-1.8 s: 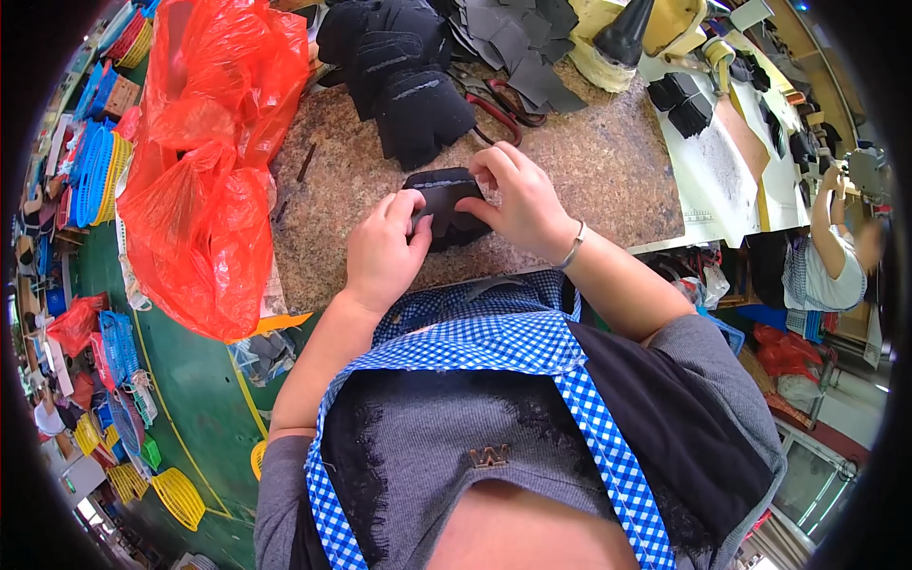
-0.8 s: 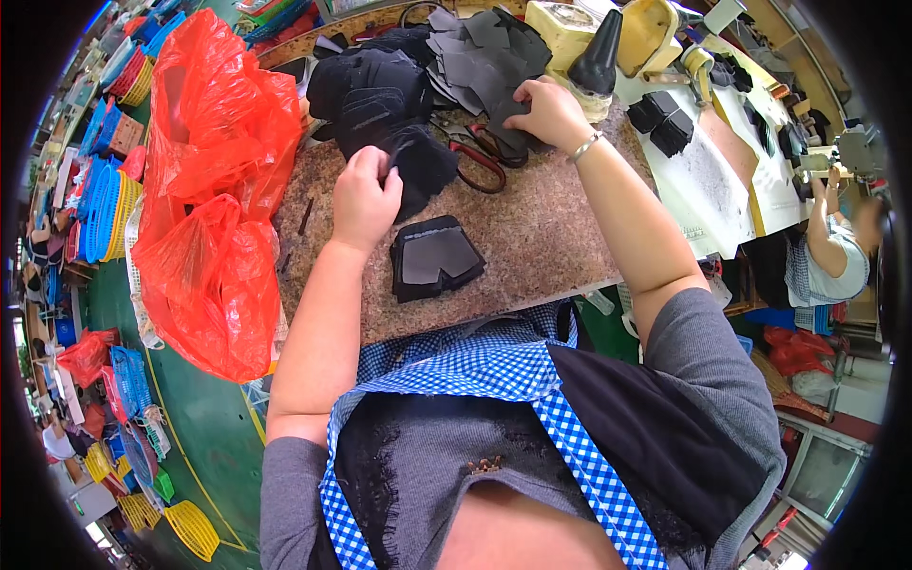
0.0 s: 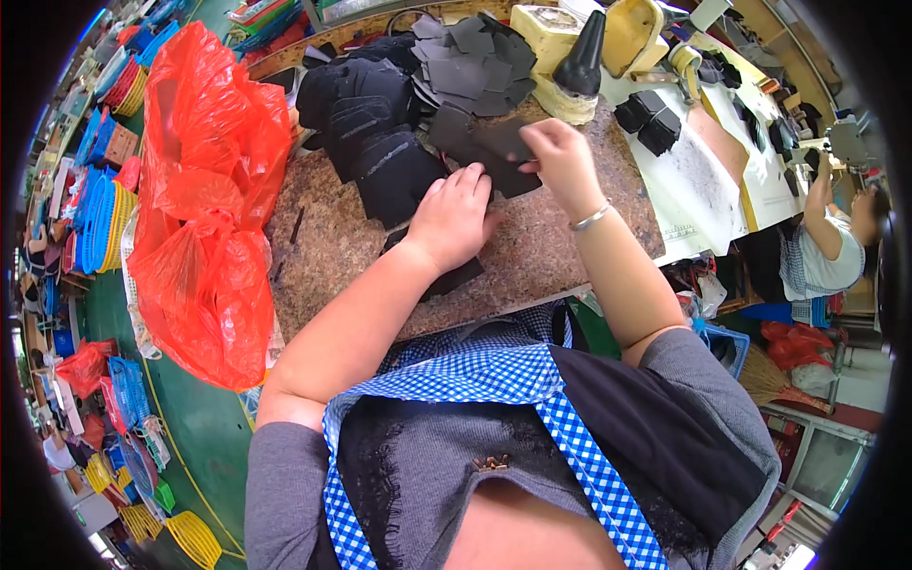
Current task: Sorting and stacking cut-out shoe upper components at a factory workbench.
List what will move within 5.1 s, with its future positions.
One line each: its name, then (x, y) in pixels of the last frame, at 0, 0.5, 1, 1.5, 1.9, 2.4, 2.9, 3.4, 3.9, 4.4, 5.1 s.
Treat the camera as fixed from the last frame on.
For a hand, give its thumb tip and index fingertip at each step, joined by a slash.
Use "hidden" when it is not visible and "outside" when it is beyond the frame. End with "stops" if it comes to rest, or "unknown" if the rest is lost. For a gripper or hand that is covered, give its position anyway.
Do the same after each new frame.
grey notched cut-out: (506, 154) (444, 200) (437, 253) (407, 263) (422, 264) hidden hidden hidden hidden hidden hidden
black fabric shoe piece: (399, 178) (399, 178) (399, 178) (399, 178) (407, 174) (422, 232) stops
grey notched cut-out: hidden hidden hidden hidden (485, 162) (479, 164) (489, 142) (520, 159) (427, 268) stops
grey notched cut-out: hidden hidden hidden hidden hidden hidden (470, 146) (373, 170) (326, 237) stops
grey notched cut-out: hidden hidden hidden hidden hidden hidden hidden (333, 199) (283, 263) stops
left hand: (498, 212)/(488, 178) (432, 211)/(441, 196) (426, 263)/(401, 244) (387, 180)/(368, 163) (374, 177)/(372, 174) (448, 240)/(442, 205) (478, 183)/(474, 166) (359, 182)/(344, 180) (425, 259)/(422, 244) (419, 270)/(396, 254) (348, 264)/(340, 228)
right hand: (530, 130)/(529, 132) (455, 209)/(461, 182) (463, 257)/(468, 225) (448, 278)/(431, 266) (512, 192)/(508, 169) (504, 196)/(500, 184) (510, 163)/(515, 153) (554, 134)/(539, 144) (438, 297)/(447, 253) (458, 262)/(456, 245) (431, 194)/(408, 186)

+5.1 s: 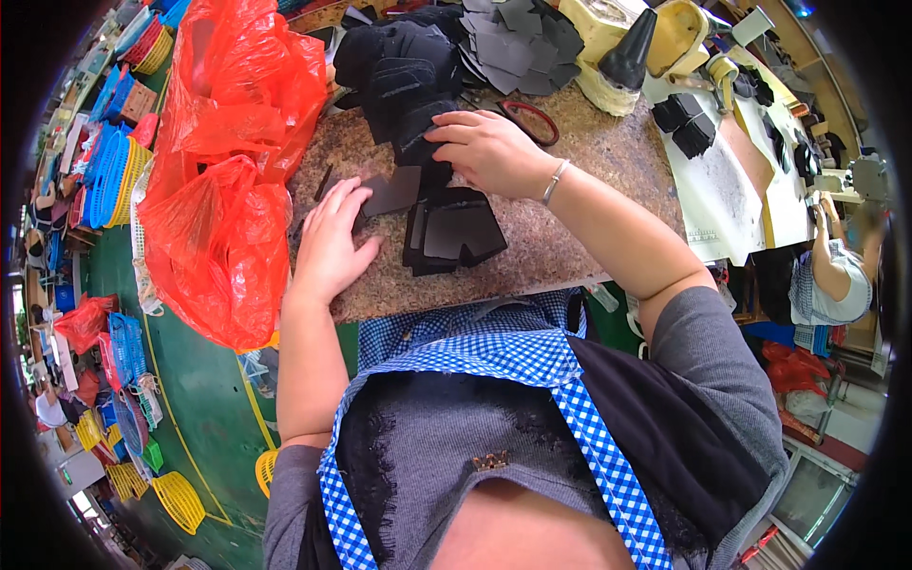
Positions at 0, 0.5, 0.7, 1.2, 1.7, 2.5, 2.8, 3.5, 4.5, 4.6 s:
grey notched cut-out: (514, 162) (514, 162) (514, 162) (514, 162) (514, 162) (522, 141) (448, 218) (459, 225) stops
black fabric shoe piece: (423, 140) (423, 140) (426, 144) (423, 140) (458, 95) (454, 196) stops
left hand: (371, 228)/(367, 190) (362, 201)/(370, 189) (377, 200)/(388, 192) (443, 234)/(451, 221) (458, 208)/(442, 185) (436, 252)/(437, 224) (437, 227)/(419, 205) (437, 228)/(404, 217) (425, 152)/(403, 121) (432, 159)/(400, 113)
right hand: (463, 165)/(441, 154) (449, 174)/(439, 154) (447, 178)/(438, 164) (440, 172)/(435, 159) (478, 77)/(471, 84) (528, 163)/(543, 146) (474, 216)/(477, 195) (473, 165)/(480, 146) (447, 152)/(459, 127) (451, 142)/(459, 128)

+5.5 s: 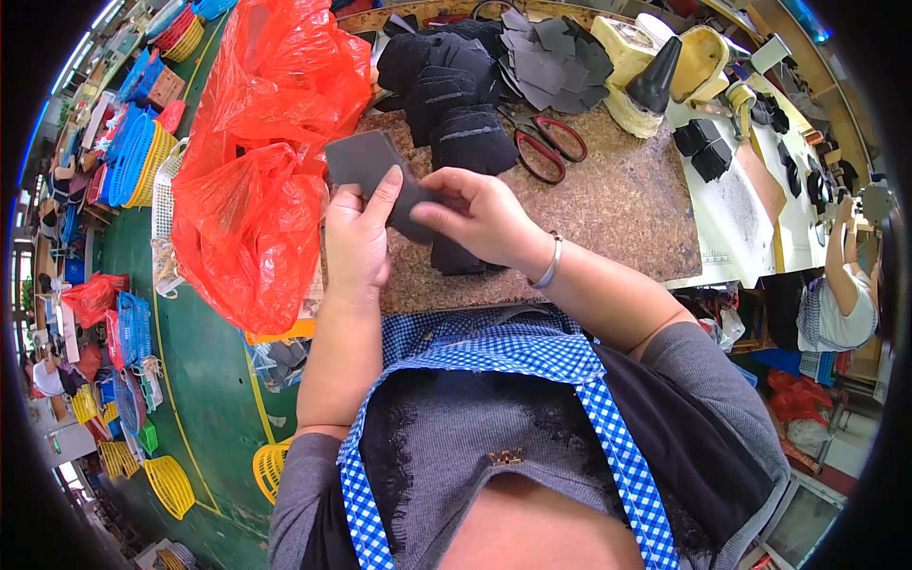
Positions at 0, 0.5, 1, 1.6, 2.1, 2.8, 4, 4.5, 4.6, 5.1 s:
grey notched cut-out: (399, 197) (437, 198) (439, 188) (474, 169) (493, 213) (472, 223) (478, 238) (478, 238) (478, 238) hidden
grey notched cut-out: (363, 162) (408, 163) (390, 171) (395, 192) (398, 176) (398, 176) (370, 165) (427, 205) (408, 206) hidden
black fabric shoe piece: (472, 142) (472, 142) (472, 142) (472, 142) (472, 142) (472, 142) (470, 169) (480, 210) (480, 210) (477, 218)
grey notched cut-out: hidden hidden hidden hidden hidden hidden hidden (450, 182) (479, 156) (520, 156)
left hand: (388, 169)/(380, 162) (408, 173)/(410, 157) (410, 180)/(409, 172) (408, 202)/(401, 194) (478, 241)/(465, 199) (460, 245)/(433, 216) (339, 166)/(342, 168) (408, 203)/(397, 196) (382, 208)/(373, 195) (475, 270)/(466, 242)
right hand: (415, 226)/(417, 188) (455, 215)/(450, 199) (455, 208)/(448, 187) (497, 154)/(494, 153) (518, 176)/(500, 180) (497, 227)/(493, 198) (491, 196)/(487, 161) (471, 167)/(465, 166) (497, 133)/(493, 131) (525, 153)/(526, 142)

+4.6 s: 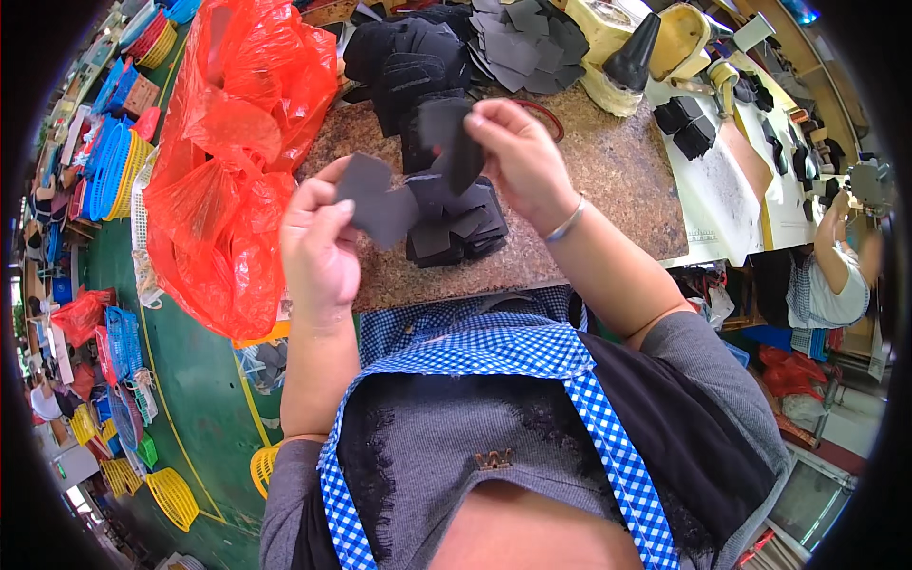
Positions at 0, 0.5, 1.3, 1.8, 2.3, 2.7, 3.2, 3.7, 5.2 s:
grey notched cut-out: (452, 142) (496, 140) (439, 206) (453, 225) (453, 225) hidden hidden hidden hidden
black fabric shoe piece: hidden (437, 132) (437, 132) (430, 139) (440, 133) (439, 221) (459, 235) (459, 235) hidden
grey notched cut-out: hidden hidden hidden hidden hidden (366, 170) (458, 179) (449, 217) (303, 196)
left hand: (352, 202)/(342, 190) (454, 260)/(443, 232) (428, 225)/(415, 205) (400, 205)/(393, 197) (436, 165)/(432, 160) (364, 121)/(383, 117) (433, 192)/(425, 167) (436, 221)/(415, 202) (442, 179)/(407, 121)
right hand: (470, 117)/(466, 116) (501, 137)/(501, 126) (473, 197)/(459, 176) (454, 160)/(450, 142) (453, 126)/(455, 124) (475, 231)/(466, 214) (472, 177)/(476, 160) (477, 216)/(482, 174) (467, 140)/(472, 127)

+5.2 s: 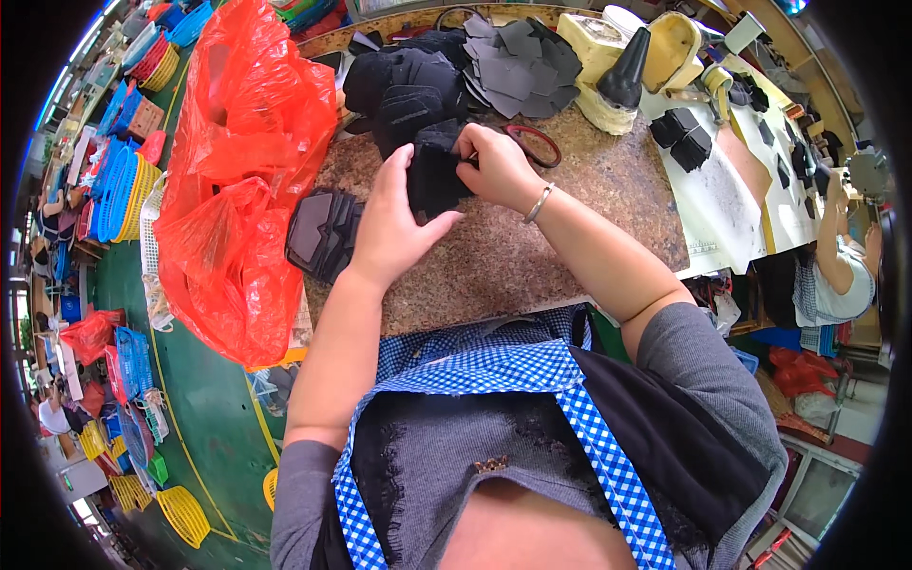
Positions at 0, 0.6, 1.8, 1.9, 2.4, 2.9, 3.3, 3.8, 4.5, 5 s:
black fabric shoe piece: (436, 170) (453, 237) (453, 237) (453, 237) (453, 237) (453, 237) hidden hidden hidden hidden
grey notched cut-out: hidden (503, 89) (451, 257) (452, 255) (455, 261) (455, 261) hidden hidden hidden hidden
black fabric shoe piece: hidden (439, 171) (439, 171) (439, 171) (448, 178) (442, 179) (446, 233) stops
grey notched cut-out: hidden hidden hidden hidden hidden (512, 89) (524, 152) (454, 254) (455, 265) (455, 265)
left hand: (445, 208)/(409, 152) (455, 268)/(431, 217) (442, 262)/(417, 246) (440, 262)/(416, 250) (425, 179)/(411, 163) (414, 188)/(414, 183) (444, 254)/(427, 217) (442, 261)/(423, 251) (425, 192)/(410, 163) (423, 187)/(404, 164)
right hand: (467, 167)/(472, 154) (504, 84)/(521, 68) (473, 262)/(473, 214) (478, 253)/(471, 214) (512, 89)/(514, 75) (519, 101)/(530, 85) (520, 148)/(531, 137) (466, 256)/(470, 229) (494, 148)/(493, 134) (518, 83)/(510, 60)

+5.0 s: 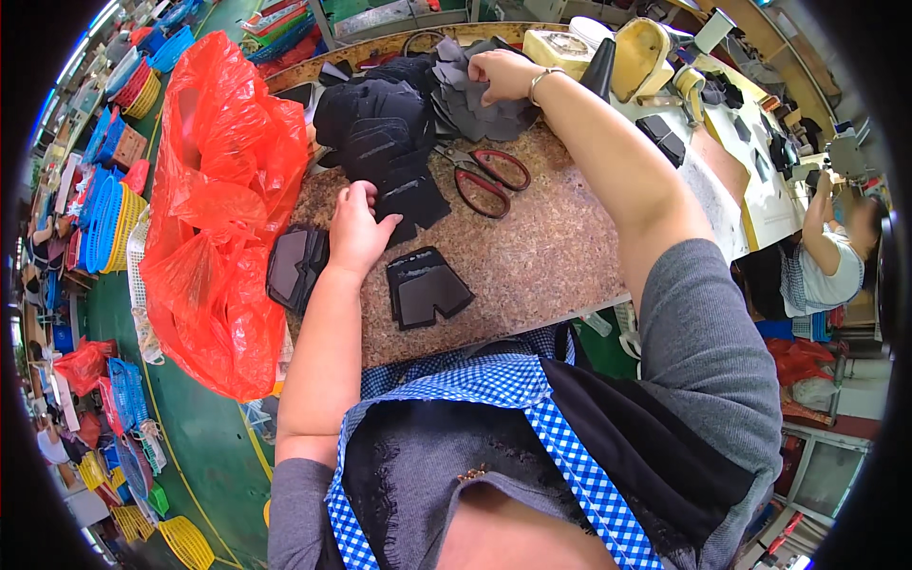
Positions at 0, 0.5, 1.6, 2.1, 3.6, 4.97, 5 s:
black fabric shoe piece: (410, 199) (408, 200) (436, 305) (436, 305) hidden hidden hidden
grey notched cut-out: (484, 94) (495, 93) (410, 268) (422, 268) hidden hidden hidden
black fabric shoe piece: hidden hidden (401, 199) (401, 199) (428, 270) (424, 262) (424, 262)
grey notched cut-out: hidden hidden hidden hidden (423, 156) (436, 293) (436, 293)
left hand: (396, 217)/(377, 195) (391, 221)/(384, 207) (373, 249)/(389, 243) (422, 294)/(407, 276) (397, 255)/(377, 221) (421, 200)/(411, 170) (419, 201)/(410, 172)
right hand: (487, 104)/(477, 81) (498, 99)/(502, 83) (449, 240)/(448, 235) (434, 287)/(418, 249) (421, 154)/(427, 153) (436, 191)/(427, 178) (428, 184)/(417, 167)

